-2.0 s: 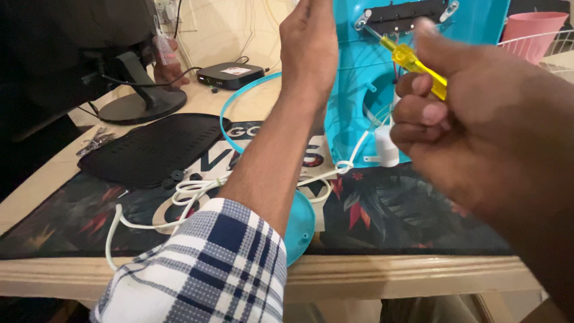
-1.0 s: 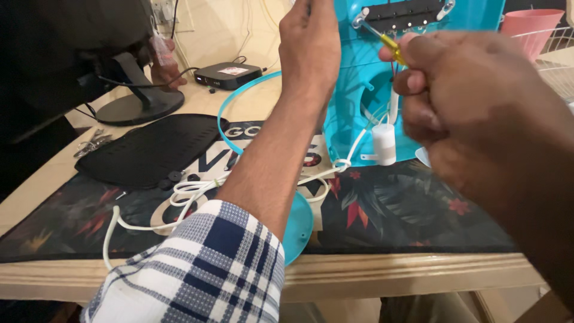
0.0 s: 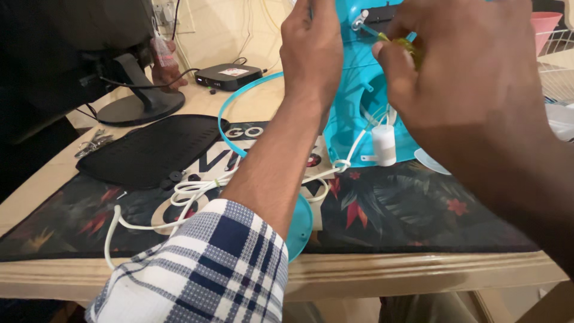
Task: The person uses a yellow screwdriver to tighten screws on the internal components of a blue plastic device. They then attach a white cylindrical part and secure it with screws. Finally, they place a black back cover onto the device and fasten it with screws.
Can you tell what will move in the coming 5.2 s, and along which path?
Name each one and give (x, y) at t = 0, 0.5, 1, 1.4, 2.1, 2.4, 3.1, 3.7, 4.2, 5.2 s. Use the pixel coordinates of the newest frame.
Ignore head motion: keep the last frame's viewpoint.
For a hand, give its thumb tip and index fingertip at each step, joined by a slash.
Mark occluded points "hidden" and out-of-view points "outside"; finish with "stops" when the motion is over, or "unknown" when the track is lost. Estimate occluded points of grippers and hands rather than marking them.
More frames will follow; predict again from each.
yellow screwdriver: (400, 45) (397, 56) (392, 49) (371, 33) (408, 58) (394, 51) (409, 46) (394, 34) (407, 58) (417, 46)
blue plastic fan base: (368, 76) (368, 78) (375, 79) (373, 78) (367, 78) (375, 77) (380, 73) (385, 71) (386, 75) (403, 72)
right hand: (385, 51)/(398, 41) (406, 34)/(397, 54) (394, 54)/(404, 58) (384, 39)/(407, 53) (408, 44)/(415, 58) (396, 60)/(401, 51) (408, 62)/(417, 47) (408, 35)/(418, 45) (425, 53)/(437, 73) (439, 42)/(435, 54)

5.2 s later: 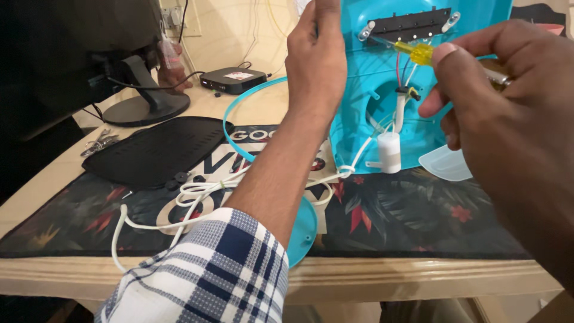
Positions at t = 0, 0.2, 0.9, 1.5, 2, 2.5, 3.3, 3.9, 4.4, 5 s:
yellow screwdriver: (423, 55) (421, 53) (418, 56) (405, 44) (419, 60) (407, 63) (392, 68) (398, 67) (394, 47) (387, 53)
blue plastic fan base: (408, 79) (409, 77) (405, 78) (395, 77) (400, 79) (377, 69) (368, 79) (375, 78) (378, 80) (365, 81)
right hand: (445, 51)/(441, 63) (440, 51)/(438, 62) (432, 57)/(435, 65) (413, 37)/(424, 43) (446, 50)/(444, 75) (395, 70)/(427, 51) (403, 50)/(400, 78) (392, 78)/(403, 90) (396, 57)/(412, 62) (402, 53)/(375, 63)

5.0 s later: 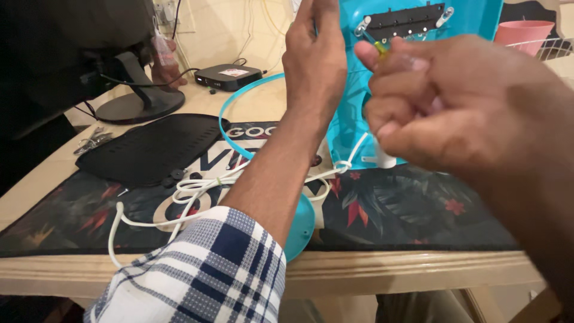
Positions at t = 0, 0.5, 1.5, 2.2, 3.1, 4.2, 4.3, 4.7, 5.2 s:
yellow screwdriver: (382, 51) (405, 65) (387, 46) (391, 51) (376, 38) (421, 51) (435, 44) (417, 49) (420, 53)
blue plastic fan base: (361, 79) (376, 73) (384, 73) (384, 73) (381, 76) (388, 73) (395, 71) stops
left hand: outside/(336, 6) outside/(334, 25) outside/(335, 12) outside/(334, 26) outside/(336, 13) (330, 4)/(339, 21) (342, 24)/(340, 14) (349, 34)/(336, 10) (351, 31)/(335, 7)
right hand: (397, 51)/(370, 61) (393, 64)/(408, 77) (400, 44)/(384, 59) (398, 64)/(406, 57) (388, 44)/(404, 43) (431, 65)/(421, 42) (435, 64)/(448, 30) (414, 58)/(417, 35) (418, 62)/(420, 39)

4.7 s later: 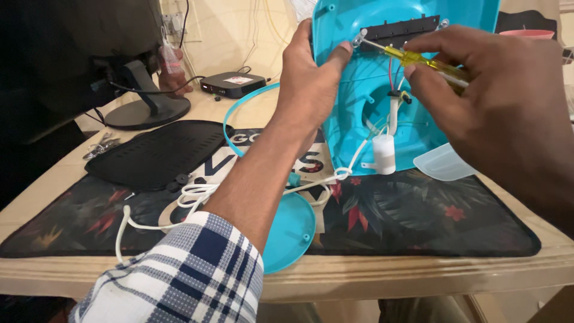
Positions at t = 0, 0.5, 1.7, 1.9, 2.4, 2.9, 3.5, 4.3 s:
yellow screwdriver: (413, 60) (416, 64) (382, 48) (374, 51) (374, 56) (387, 58) (370, 45) (404, 73)
blue plastic fan base: (395, 79) (397, 78) (374, 72) (371, 71) (388, 46) (375, 79) stops
left hand: (349, 44)/(337, 21) (351, 41)/(336, 18) (330, 64)/(336, 20) (329, 67)/(334, 18) (325, 66)/(332, 20) (330, 56)/(330, 16) (326, 61)/(331, 19) (326, 60)/(323, 16)
right hand: (410, 68)/(413, 46) (414, 72)/(417, 50) (386, 51)/(374, 47) (382, 49)/(380, 52) (384, 56)/(360, 64) (389, 65)/(398, 65) (383, 46)/(402, 57) (384, 58)/(395, 66)

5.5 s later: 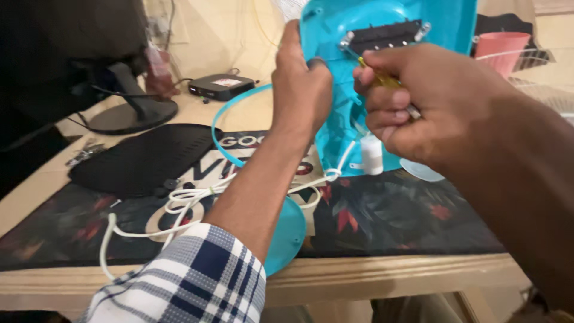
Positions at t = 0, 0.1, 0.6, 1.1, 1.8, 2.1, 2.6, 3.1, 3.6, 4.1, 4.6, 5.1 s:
yellow screwdriver: (382, 78) (384, 85) (570, 74) (447, 83) (434, 97) (357, 170) (338, 190) (358, 194) (367, 201) stops
blue plastic fan base: (354, 81) (354, 79) (383, 77) (334, 75) (327, 89) stops
white cylindrical capacitor: (371, 155) (371, 155) (371, 155) (371, 155) (371, 155) (371, 155) (371, 155) (371, 155) (371, 155) (371, 155) (371, 155) (305, 160)
small metal screw: (115, 204) (115, 204) (115, 204) (115, 204) (115, 204) hidden hidden hidden (278, 164) (301, 173) (324, 181) (331, 170)
left hand: (315, 61)/(313, 23) (320, 54)/(315, 25) (324, 108)/(321, 93) (281, 101)/(278, 94) (221, 152)/(219, 139) (139, 185)/(136, 174) (118, 215)/(113, 216) (151, 158)/(150, 161) (278, 168)/(272, 154) (315, 170)/(296, 137) (318, 183)/(304, 149) (313, 170)/(300, 150)
right hand: (371, 57)/(378, 72) (375, 58)/(379, 75) (534, 39)/(526, 52) (425, 54)/(416, 88) (420, 113)/(415, 85) (357, 179)/(352, 153) (347, 203)/(343, 189) (360, 201)/(352, 188) (357, 210)/(353, 184) (348, 161)/(340, 150) (333, 175)/(327, 179) (340, 165)/(334, 177)

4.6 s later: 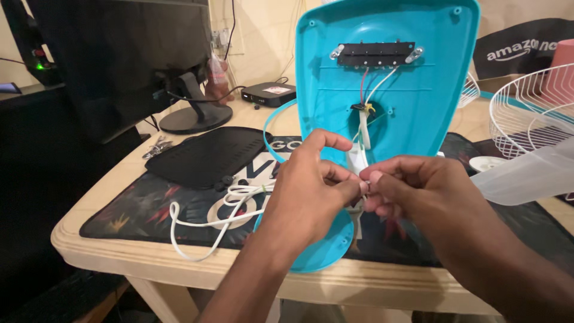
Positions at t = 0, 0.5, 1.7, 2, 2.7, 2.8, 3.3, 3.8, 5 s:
white cylindrical capacitor: (356, 159) (353, 159) (360, 127) (364, 130) (379, 113) (377, 111) (382, 104) (383, 100) (400, 96)
white power cord: (249, 191) (249, 191) (233, 199) (230, 195) (241, 197) (238, 197) (239, 199) (279, 186) (279, 186)
small metal screw: (366, 184) (375, 173) hidden hidden hidden hidden hidden hidden hidden
left hand: (359, 186)/(346, 153) (355, 173)/(342, 154) (355, 130)/(358, 129) (353, 132)/(362, 132) (362, 130)/(329, 104) (358, 140)/(330, 106) (330, 119)/(326, 105) (347, 94)/(286, 51) (385, 127)/(363, 57)
right hand: (374, 179)/(367, 184) (382, 170)/(375, 182) (405, 141)/(401, 144) (379, 158)/(378, 144) (391, 129)/(386, 119) (391, 124)/(385, 116) (399, 110)/(394, 114) (396, 108)/(390, 105) (418, 100)/(415, 103)

